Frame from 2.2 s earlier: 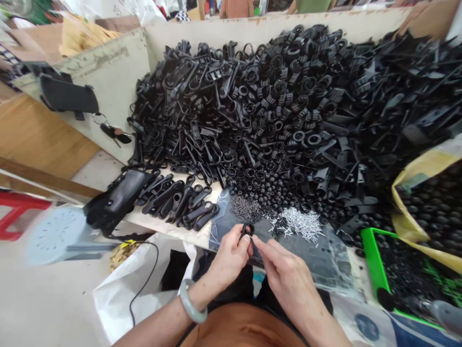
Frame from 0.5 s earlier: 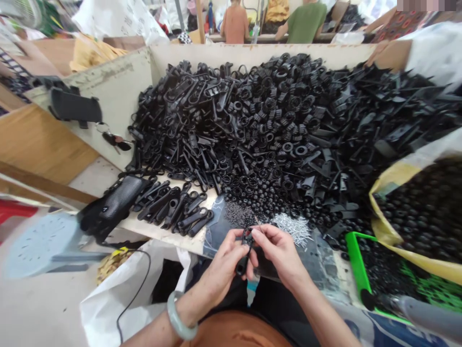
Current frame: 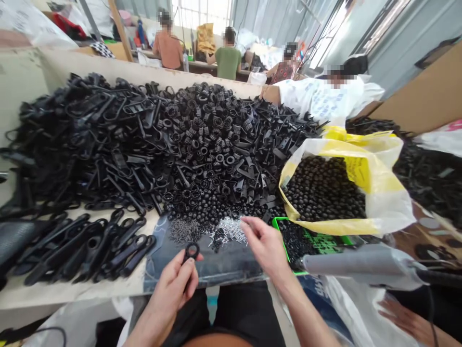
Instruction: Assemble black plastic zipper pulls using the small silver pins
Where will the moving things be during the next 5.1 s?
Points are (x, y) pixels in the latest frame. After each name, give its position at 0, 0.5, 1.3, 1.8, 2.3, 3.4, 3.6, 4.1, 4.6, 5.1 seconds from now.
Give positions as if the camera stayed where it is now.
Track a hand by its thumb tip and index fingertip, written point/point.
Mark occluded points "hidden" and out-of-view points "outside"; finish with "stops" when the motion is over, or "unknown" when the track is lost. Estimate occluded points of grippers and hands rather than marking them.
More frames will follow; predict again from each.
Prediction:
black plastic pull with ring end: (190, 260) (179, 265) (189, 245) (187, 251) (189, 250) (194, 255) (195, 254) (194, 254) (200, 272) (194, 269)
small metal-tipped pick tool: (246, 225) (259, 215) (219, 231) (210, 247) (199, 271) (203, 273) (201, 272) (204, 266) (208, 259) (211, 253)
flat black plastic lever piece: hidden hidden (225, 237) (209, 253) (197, 262) (199, 259) (199, 256) hidden hidden hidden
left hand: (199, 254)/(199, 259) (189, 254)/(192, 255) (203, 241)/(199, 233) (192, 260)/(196, 236) (194, 256)/(199, 240) (201, 254)/(206, 245) (202, 251)/(204, 245) (197, 249)/(200, 242) (200, 296)/(206, 270) (194, 279)/(197, 294)
right hand: (242, 224)/(241, 221) (253, 217)/(256, 216) (215, 234)/(216, 231) (205, 257)/(204, 237) (200, 273)/(197, 257) (209, 272)/(200, 256) (205, 275)/(198, 258) (209, 268)/(202, 255) (191, 280)/(194, 281) (192, 268)/(196, 271)

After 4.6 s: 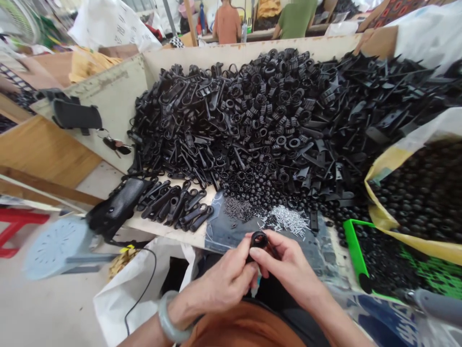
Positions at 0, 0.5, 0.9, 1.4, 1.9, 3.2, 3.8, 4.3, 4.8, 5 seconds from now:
black plastic pull with ring end: (256, 245) (249, 240) (177, 205) (182, 202) hidden hidden hidden hidden hidden hidden
black plastic pull with ring end: hidden hidden hidden hidden hidden (246, 242) (246, 247) (254, 249) (262, 264) (265, 275)
small metal-tipped pick tool: (264, 236) (267, 231) (296, 226) (322, 222) (250, 177) (282, 227) (279, 236) hidden hidden hidden
left hand: (256, 265)/(262, 245) (250, 249)/(251, 263) (182, 200)/(178, 199) (189, 198)/(187, 194) (228, 176)/(229, 178) (250, 218)/(258, 231) (250, 226)/(258, 242) (263, 251)/(269, 247) (270, 272)/(273, 270) (268, 285)/(276, 278)
right hand: (251, 248)/(250, 250) (249, 239)/(251, 243) (304, 221)/(299, 216) (311, 222)/(316, 223) (249, 181)/(246, 178) (265, 224)/(258, 221) (263, 232)/(255, 231) (269, 248)/(259, 245) (278, 269)/(263, 253) (273, 273)/(269, 244)

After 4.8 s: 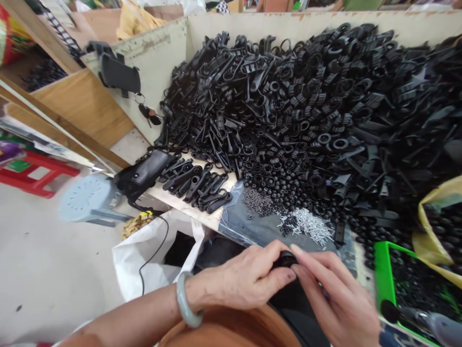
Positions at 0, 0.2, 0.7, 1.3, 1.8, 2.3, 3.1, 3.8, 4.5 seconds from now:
black plastic pull with ring end: (284, 260) (283, 271) (257, 241) (252, 247) (254, 253) (251, 260) (248, 253) (244, 217) (237, 213)
small metal-tipped pick tool: hidden hidden (293, 235) (283, 237) (266, 260) (265, 267) (261, 268) (311, 243) (258, 217)
left hand: (293, 271)/(294, 268) (287, 282)/(293, 277) (264, 253)/(265, 242) (268, 251)/(265, 245) (264, 271)/(268, 258) (266, 276)/(265, 266) (261, 264)/(261, 260) (244, 219)/(241, 224) (239, 214)/(236, 221)
right hand: (301, 269)/(291, 250) (292, 271)/(294, 243) (269, 231)/(265, 226) (262, 238)/(257, 228) (265, 249)/(254, 245) (266, 254)/(253, 254) (263, 251)/(250, 250) (292, 229)/(286, 227) (256, 216)/(252, 218)

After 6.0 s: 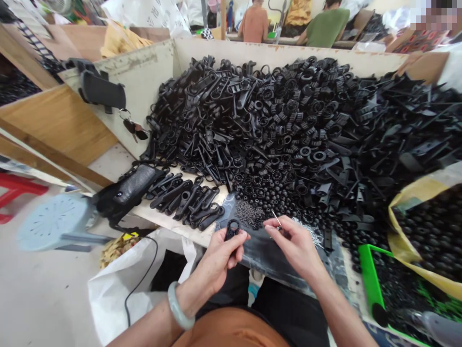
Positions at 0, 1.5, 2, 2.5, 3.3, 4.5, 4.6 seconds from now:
black plastic pull with ring end: (231, 233) (246, 252) (251, 249) (250, 250) (246, 242) (240, 240) (240, 240)
small metal-tipped pick tool: (279, 223) (283, 243) (276, 252) (274, 246) hidden (247, 248) (247, 249)
left hand: (250, 232)/(245, 240) (260, 245)/(256, 251) (256, 269)/(256, 258) (253, 270)/(256, 260) (251, 246)/(254, 245) (248, 241)/(248, 240) (247, 240)/(246, 239)
right hand: (267, 225)/(263, 229) (265, 245)/(264, 243) (256, 253)/(256, 251) (256, 252)/(256, 255) (270, 256)/(256, 238) (264, 262)/(247, 248) (262, 261)/(245, 248)

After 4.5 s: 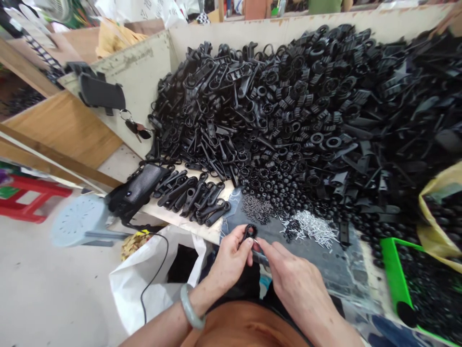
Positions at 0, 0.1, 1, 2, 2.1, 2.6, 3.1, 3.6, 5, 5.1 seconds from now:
black plastic pull with ring end: (249, 235) (249, 236) (247, 223) (262, 228) (260, 228) (262, 228) (262, 231) (270, 245) stops
small metal-tipped pick tool: (257, 243) (257, 243) (327, 193) (280, 250) (280, 255) (278, 255) (279, 244) (281, 235) (300, 243) (299, 242)
left hand: (257, 236)/(257, 235) (256, 235)/(255, 234) (260, 216)/(251, 214) (269, 224)/(265, 215) (266, 222)/(264, 214) (271, 225)/(271, 219) (271, 227)/(270, 223) (272, 253)/(250, 211) (269, 251)/(273, 247) (269, 251)/(271, 247)
right hand: (275, 257)/(257, 243) (273, 256)/(255, 243) (325, 191)/(322, 196) (281, 250)/(273, 238) (280, 254)/(271, 242) (280, 253)/(271, 243) (275, 252)/(271, 240) (269, 243)/(273, 254) (271, 243)/(258, 239) (269, 241)/(257, 238)

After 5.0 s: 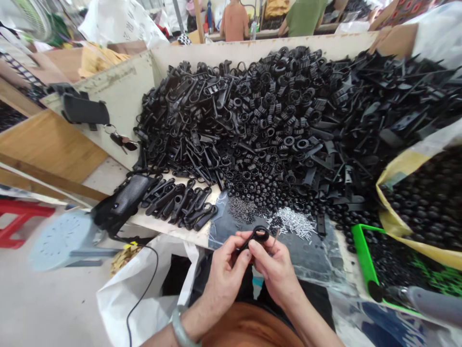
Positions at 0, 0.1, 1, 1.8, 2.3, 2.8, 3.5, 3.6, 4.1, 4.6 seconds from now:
black plastic pull with ring end: (251, 241) (251, 239) (249, 256) (251, 246) (253, 251) (257, 254) (251, 243) (247, 246) (248, 258) (249, 267)
small metal-tipped pick tool: (276, 236) (275, 236) (272, 262) (272, 243) (277, 248) (278, 257) (274, 245) (274, 246) (274, 259) (273, 272)
left hand: (250, 247)/(255, 244) (250, 247)/(253, 244) (260, 266)/(265, 255) (254, 258)/(260, 247) (254, 266)/(266, 254) (248, 267)/(260, 256) (248, 252)/(252, 249) (246, 254)/(247, 241) (263, 276)/(269, 243) (260, 282)/(264, 252)
right hand: (250, 239)/(241, 238) (249, 237)/(240, 236) (240, 264)/(244, 270) (250, 248)/(243, 237) (251, 253)/(243, 238) (250, 256)/(240, 249) (242, 246)/(237, 241) (244, 248)/(241, 246) (243, 263)/(243, 269) (238, 277)/(241, 284)

